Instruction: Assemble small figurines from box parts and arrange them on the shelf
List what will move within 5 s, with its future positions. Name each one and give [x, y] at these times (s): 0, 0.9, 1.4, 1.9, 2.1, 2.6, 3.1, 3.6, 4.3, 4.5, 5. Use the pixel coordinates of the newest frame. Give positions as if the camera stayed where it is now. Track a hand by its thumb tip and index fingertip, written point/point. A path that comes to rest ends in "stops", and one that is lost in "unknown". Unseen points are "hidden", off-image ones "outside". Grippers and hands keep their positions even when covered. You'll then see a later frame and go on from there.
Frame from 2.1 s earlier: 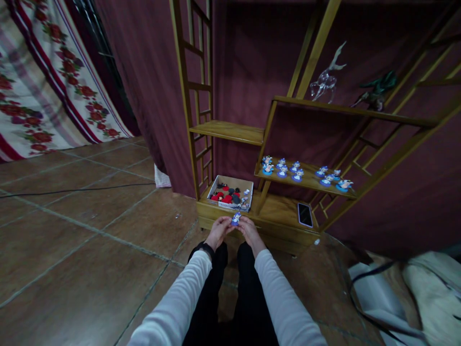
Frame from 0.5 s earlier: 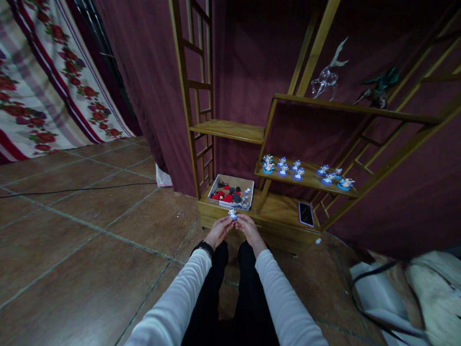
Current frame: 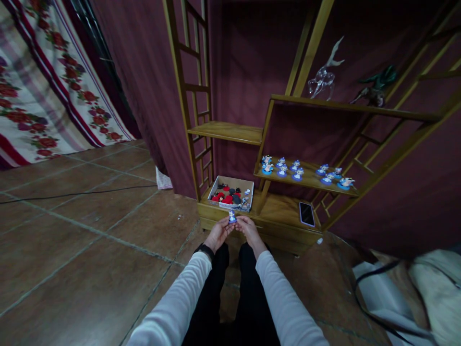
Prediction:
small white and purple figurine: [232, 217] [231, 218] [235, 221] [236, 221] [237, 220] [238, 221] [240, 221] [241, 221] [236, 218] stops

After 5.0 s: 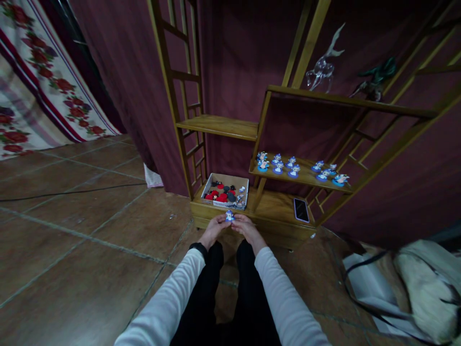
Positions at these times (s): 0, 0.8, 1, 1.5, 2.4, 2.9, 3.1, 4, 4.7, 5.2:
small white and purple figurine: [230, 217] [231, 216] [231, 217] [231, 219] [231, 218] [232, 218] [231, 217] [233, 221] [240, 222] [238, 222]

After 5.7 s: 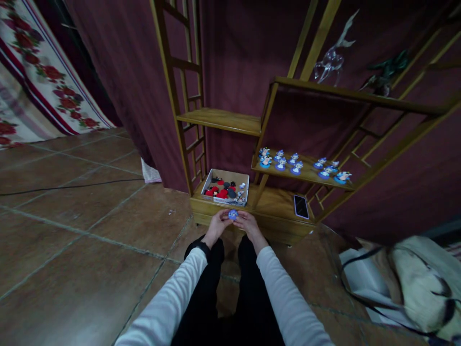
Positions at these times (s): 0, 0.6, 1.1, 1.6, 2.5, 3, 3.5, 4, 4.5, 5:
small white and purple figurine: [233, 214] [231, 216] [232, 214] [234, 216] [234, 212] [236, 213] [235, 212] [235, 211] [241, 212] [242, 214]
left hand: [234, 221]/[232, 212] [230, 218]/[229, 210] [231, 218]/[230, 214] [230, 217]/[230, 215] [232, 217]/[231, 212] [233, 217]/[232, 213] [233, 216]/[233, 211] [235, 218]/[235, 214] [241, 221]/[241, 216] [243, 223]/[241, 215]
right hand: [236, 217]/[238, 214] [238, 214]/[236, 215] [238, 215]/[237, 216] [238, 213]/[238, 216] [236, 217]/[235, 212] [238, 217]/[236, 212] [239, 217]/[237, 211] [238, 216]/[238, 213] [243, 219]/[243, 216] [245, 217]/[246, 216]

